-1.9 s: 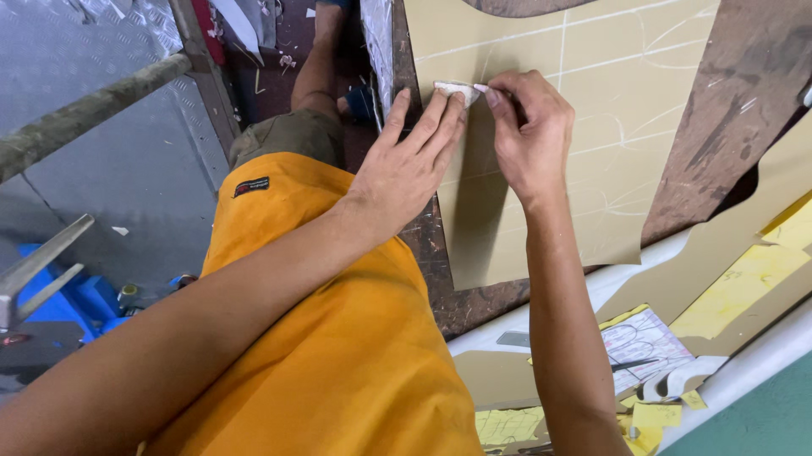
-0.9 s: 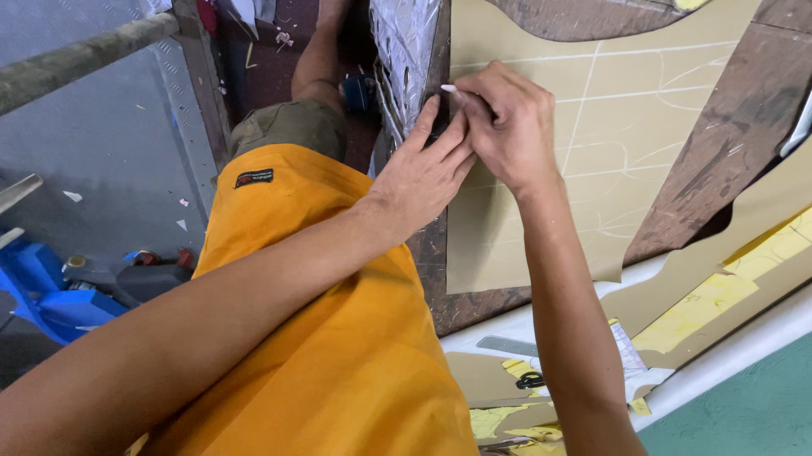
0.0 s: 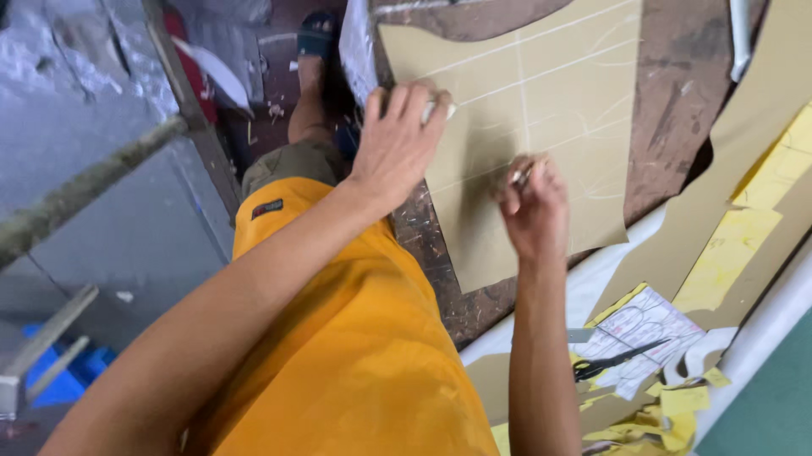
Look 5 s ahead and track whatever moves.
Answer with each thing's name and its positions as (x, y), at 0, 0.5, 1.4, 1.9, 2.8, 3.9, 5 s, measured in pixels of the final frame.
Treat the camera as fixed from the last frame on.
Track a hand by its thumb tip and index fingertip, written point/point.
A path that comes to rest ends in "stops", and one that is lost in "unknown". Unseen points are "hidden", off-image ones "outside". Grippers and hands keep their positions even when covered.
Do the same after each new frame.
small white triangular template: (439, 110) (456, 215) (538, 271) (533, 263) (474, 210) (469, 203) (466, 198)
white marking pencil: (519, 177) (494, 277) hidden hidden hidden hidden hidden
left hand: (423, 136)/(437, 101) (441, 206)/(449, 194) (443, 231)/(470, 203) (424, 210)/(440, 169) (435, 200)/(455, 157) (449, 212)/(460, 195) (449, 196)/(453, 191)
right hand: (538, 162)/(525, 170) (506, 254)/(507, 234) (542, 276)/(548, 264) (533, 271)/(549, 256) (477, 224)/(482, 221) (475, 217)/(495, 202) (460, 213)/(484, 201)

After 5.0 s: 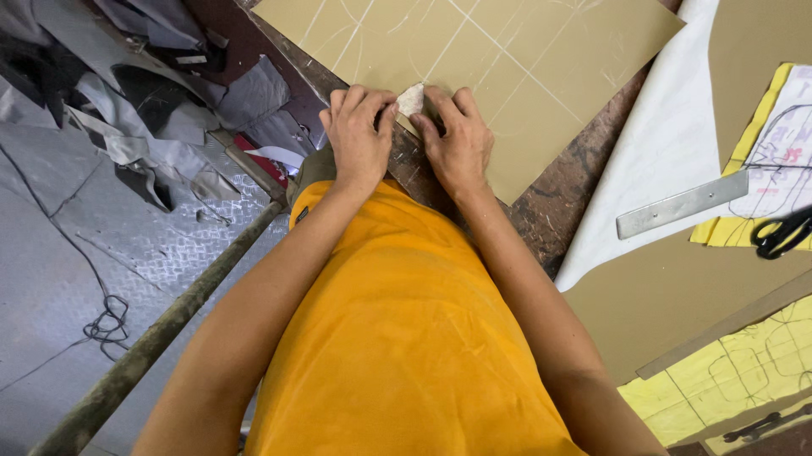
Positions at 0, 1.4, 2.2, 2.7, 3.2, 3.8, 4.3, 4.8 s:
white marking pencil: hidden hidden hidden hidden (489, 127) (481, 127) (457, 107) (437, 83)
left hand: (395, 110)/(393, 102) (401, 104)/(403, 92) (390, 181)/(401, 155) (416, 153)/(418, 110) (408, 130)/(413, 102) (394, 102)/(413, 94) (398, 105)/(420, 93) (404, 115)/(418, 89)
right hand: (414, 118)/(427, 91) (418, 116)/(425, 93) (423, 114)/(425, 92) (427, 113)/(422, 88) (476, 100)/(471, 75) (488, 112)/(485, 125) (456, 107)/(451, 99) (442, 90)/(441, 77)

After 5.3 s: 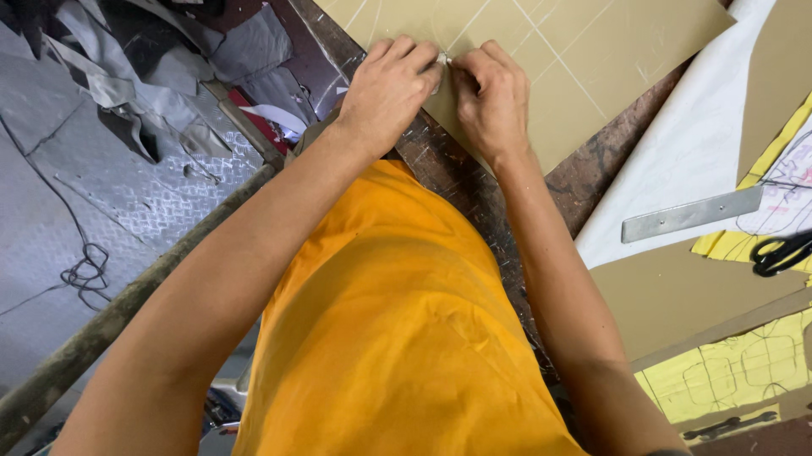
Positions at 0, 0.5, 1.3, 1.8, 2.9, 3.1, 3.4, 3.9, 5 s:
small white triangular template: (438, 70) (439, 69) (439, 69) (440, 69) (436, 66) (435, 64) (433, 61) (420, 67) hidden
white marking pencil: (453, 63) (443, 99) (454, 106) (442, 100) (461, 58) (465, 49) (447, 46) (437, 50) (397, 68)
left hand: (419, 91)/(432, 71) (421, 90)/(435, 66) (417, 91)/(431, 70) (420, 91)/(434, 67) (426, 117)/(428, 71) (433, 122)/(424, 92) (436, 129)/(421, 100) (431, 132)/(411, 107) (436, 137)/(415, 106)
right hand: (458, 73)/(457, 69) (451, 107)/(448, 100) (456, 114)/(453, 106) (447, 111)/(447, 101) (477, 65)/(472, 41) (475, 56)/(473, 39) (455, 47)/(450, 37) (447, 51)/(439, 43) (407, 63)/(397, 61)

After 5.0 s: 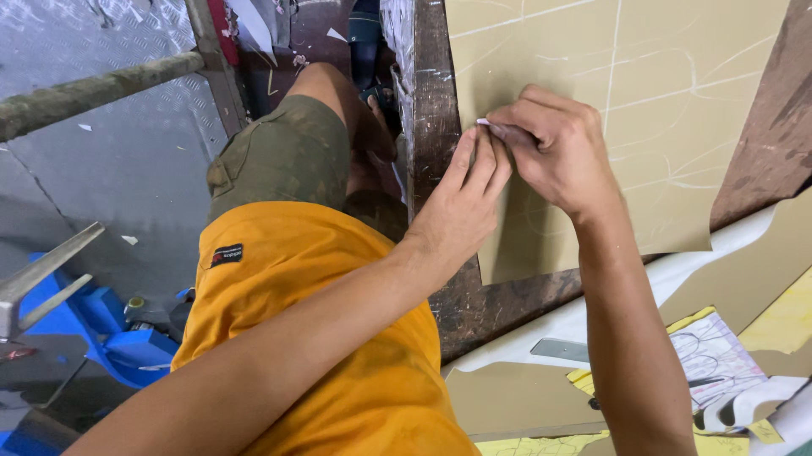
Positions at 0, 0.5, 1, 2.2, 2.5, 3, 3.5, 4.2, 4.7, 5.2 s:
small white triangular template: hidden hidden (503, 133) (500, 138) (500, 135) (499, 130) (500, 133) (512, 136) (506, 223) (506, 220)
white marking pencil: (488, 123) (469, 124) (516, 100) (500, 125) (471, 121) (499, 119) (539, 123) (671, 229) (531, 313) hidden
left hand: (474, 209)/(473, 164) (473, 213)/(474, 174) (474, 210)/(475, 162) (470, 207)/(469, 166) (467, 217)/(470, 177) (473, 204)/(477, 159) (472, 201)/(488, 148) (488, 174)/(503, 149) (492, 213)/(526, 211) (500, 134)/(536, 132)
right hand: (502, 125)/(495, 117) (480, 125)/(475, 121) (529, 103)/(521, 93) (509, 125)/(509, 117) (481, 124)/(479, 117) (509, 120)/(510, 111) (543, 126)/(545, 118) (697, 225)/(675, 229) (562, 293)/(557, 280) (525, 267)/(536, 250)

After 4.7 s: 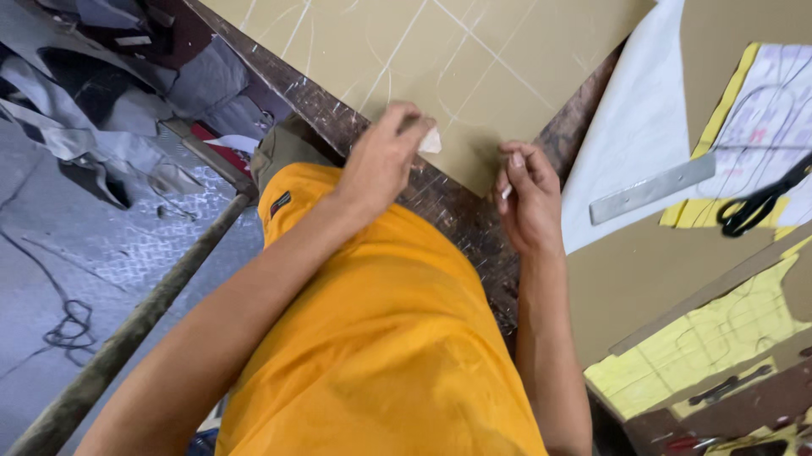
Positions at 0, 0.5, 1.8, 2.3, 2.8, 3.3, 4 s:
left hand: (404, 142)/(425, 121) (345, 90)/(361, 68) (430, 145)/(450, 112) (430, 144)/(441, 127) (430, 145)/(436, 134) (426, 140)/(446, 124) (427, 142)/(447, 129)
right hand: (517, 156)/(505, 150) (474, 160)/(473, 141) (435, 165)/(450, 137) (444, 159)/(458, 142) (443, 158)/(460, 139) (461, 154)/(469, 128) (452, 155)/(462, 129)

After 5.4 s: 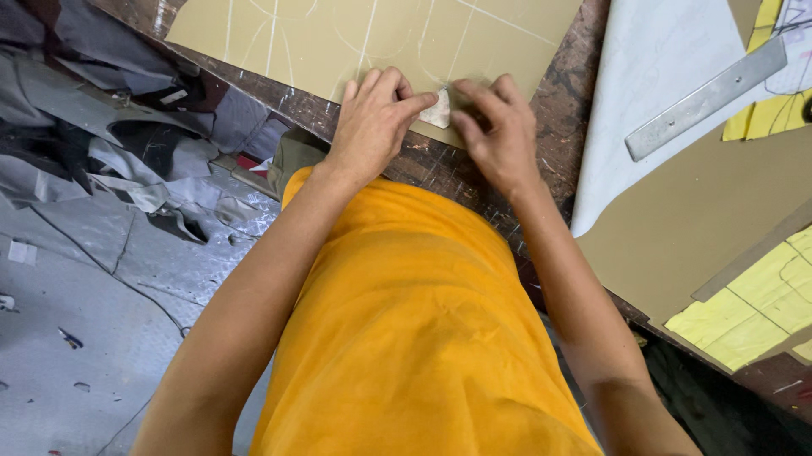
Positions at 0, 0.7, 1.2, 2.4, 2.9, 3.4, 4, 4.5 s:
white marking pencil: hidden (503, 100) (505, 105) (454, 93) (455, 110) (452, 94) (456, 131) (450, 152)
left hand: (412, 117)/(432, 101) (431, 150)/(437, 110) stops
right hand: (457, 120)/(459, 88) (484, 103)/(483, 70) (512, 80)/(506, 101) (460, 99)/(459, 87) (463, 117)/(461, 111) (461, 100)/(459, 92) (462, 138)/(462, 134) (461, 163)/(459, 154)

